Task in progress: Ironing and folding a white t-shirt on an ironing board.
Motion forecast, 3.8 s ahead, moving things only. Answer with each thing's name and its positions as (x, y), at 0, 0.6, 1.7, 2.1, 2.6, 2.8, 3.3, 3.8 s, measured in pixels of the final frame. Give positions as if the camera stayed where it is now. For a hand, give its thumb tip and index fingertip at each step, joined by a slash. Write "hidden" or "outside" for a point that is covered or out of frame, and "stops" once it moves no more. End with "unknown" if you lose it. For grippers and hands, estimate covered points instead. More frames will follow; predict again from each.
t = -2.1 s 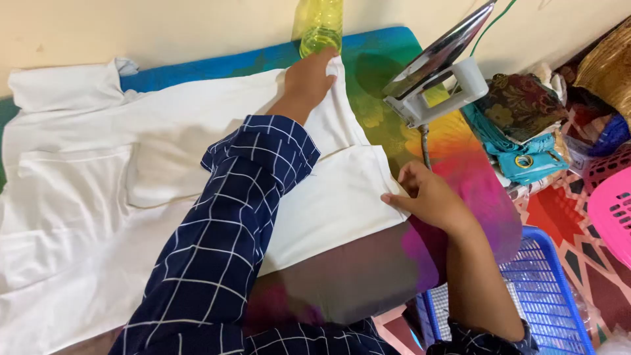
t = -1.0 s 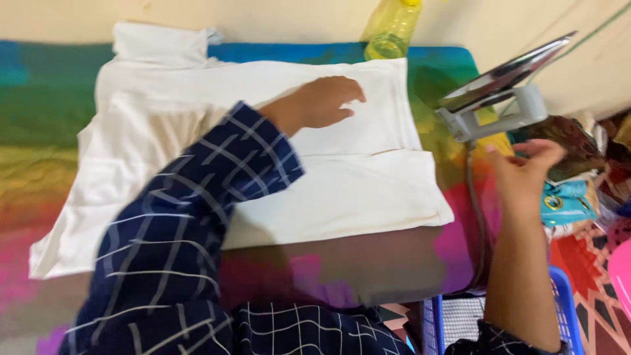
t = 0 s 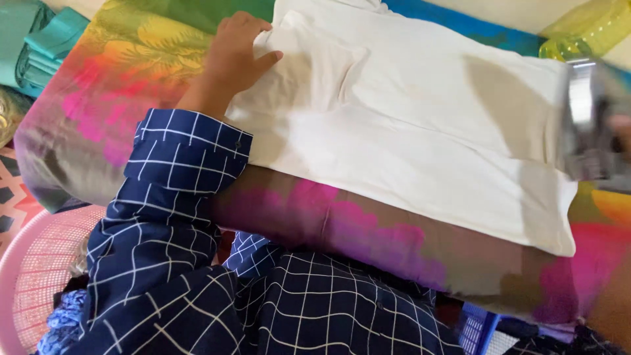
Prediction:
grey and chrome clothes iron: (592, 123) (437, 164) (494, 180) (517, 215) (570, 214) (577, 239) (603, 228) (618, 213)
left hand: (280, 57)/(271, 33) (366, 116)/(360, 108) (368, 117)/(361, 112) stops
right hand: (585, 122)/(577, 134) (417, 150)/(448, 147) (456, 169)/(492, 166) (476, 213)/(498, 195) (525, 195)/(565, 197) (530, 227)/(583, 232) (563, 215)/(592, 208) (587, 184)/(628, 190)

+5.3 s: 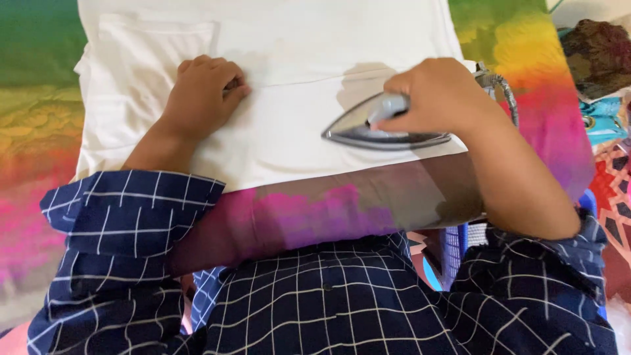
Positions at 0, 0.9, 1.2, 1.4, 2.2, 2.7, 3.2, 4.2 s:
grey and chrome clothes iron: (396, 121) (308, 144) (290, 121) (293, 130) (250, 136) (219, 134) (180, 135) (160, 137)
left hand: (246, 89)/(238, 86) (238, 89)/(228, 87) (227, 90)/(222, 81) (155, 64)/(139, 49) (105, 75)/(83, 87) (103, 76)/(79, 81) (97, 74)/(74, 81) (98, 77)/(75, 81)
right hand: (374, 125)/(401, 112) (285, 157)/(318, 135) (261, 121)/(294, 106) (268, 142)/(298, 120) (224, 149)/(251, 126) (191, 149)/(217, 128) (140, 149)/(165, 126) (111, 142)/(138, 118)

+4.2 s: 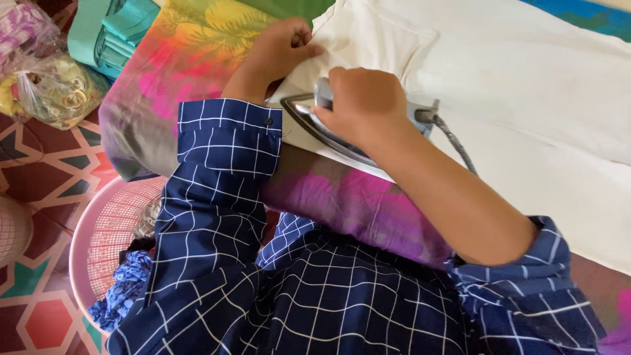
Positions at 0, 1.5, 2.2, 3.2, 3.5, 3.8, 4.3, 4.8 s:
grey and chrome clothes iron: (350, 120) (469, 149) (518, 169) (586, 210) (625, 193) (625, 229) outside outside
left hand: (322, 50)/(306, 48) (332, 51)/(314, 49) (346, 40)/(337, 25) (447, 160)/(470, 118) stops
right hand: (315, 108)/(342, 97) (438, 139)/(478, 136) (488, 158)/(531, 156) (557, 204)/(603, 195) (591, 180)/outside (593, 222)/outside outside outside

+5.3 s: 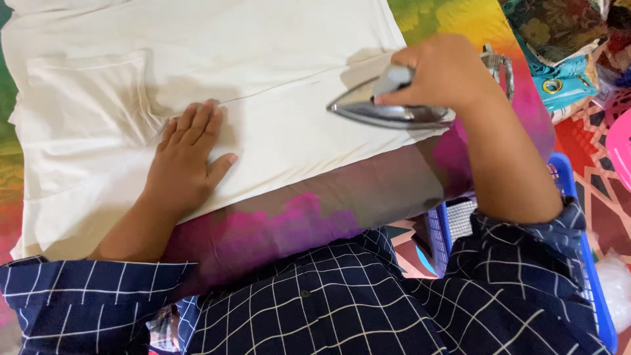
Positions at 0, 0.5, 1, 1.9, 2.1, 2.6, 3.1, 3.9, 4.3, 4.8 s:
grey and chrome clothes iron: (402, 99) (416, 85) (421, 69) (390, 92) (384, 82) (357, 106) (338, 128) (306, 129) (296, 137) (285, 129)
left hand: (231, 157)/(220, 110) (232, 158)/(221, 111) (232, 155)/(221, 109) (231, 157)/(220, 110) (232, 158)/(219, 112) (231, 160)/(218, 114) (238, 164)/(223, 121) (235, 162)/(222, 122) (225, 158)/(221, 124) (208, 157)/(216, 120)
right hand: (377, 100)/(407, 80) (391, 81)/(424, 67) (396, 67)/(422, 52) (365, 91)/(394, 74) (357, 78)/(389, 61) (331, 110)/(359, 88) (318, 140)/(333, 111) (282, 138)/(293, 111) (275, 147)/(286, 121) (259, 137)/(275, 113)

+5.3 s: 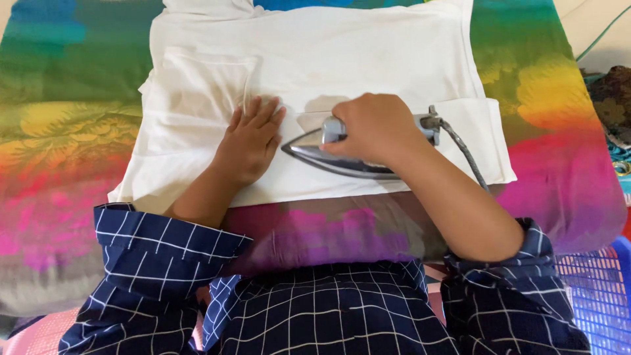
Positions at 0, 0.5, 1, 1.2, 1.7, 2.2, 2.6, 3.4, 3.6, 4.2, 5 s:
grey and chrome clothes iron: (352, 145) (338, 153) (318, 142) (302, 157) (289, 155) (270, 145) (248, 154) (190, 160) (191, 168) (299, 154) (371, 146)
left hand: (278, 137)/(285, 112) (250, 128)/(238, 89) (237, 117)/(232, 89) (236, 118)/(231, 89) (228, 121)/(227, 89) (148, 98)/(133, 92) (149, 110)/(140, 120) (130, 109)/(128, 111) (133, 109)/(129, 110) (188, 101)/(166, 85) (280, 163)/(279, 122)
right hand: (327, 148)/(343, 126) (315, 160)/(336, 141) (290, 149)/(316, 131) (275, 167)/(303, 146) (264, 165)/(291, 145) (240, 148)/(264, 130) (219, 163)/(243, 142) (152, 167)/(172, 145) (158, 183)/(175, 159) (265, 160)/(298, 141) (343, 156)/(360, 128)

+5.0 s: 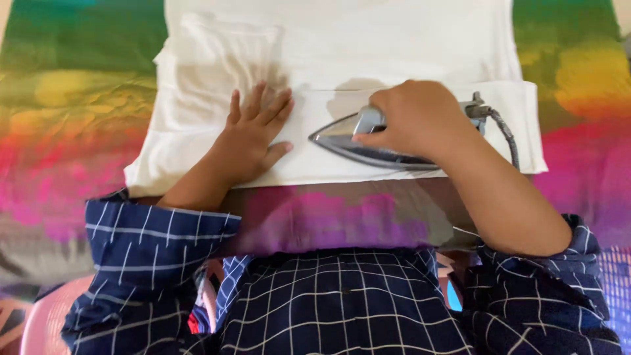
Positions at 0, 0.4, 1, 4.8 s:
grey and chrome clothes iron: (386, 133) (424, 127) (472, 122) (597, 14)
left hand: (290, 147)/(292, 104) (303, 165)/(301, 107) (366, 153)/(357, 102) (384, 160)/(372, 102)
right hand: (356, 143)/(377, 114) (391, 126)/(422, 108) (439, 111)/(484, 102) outside

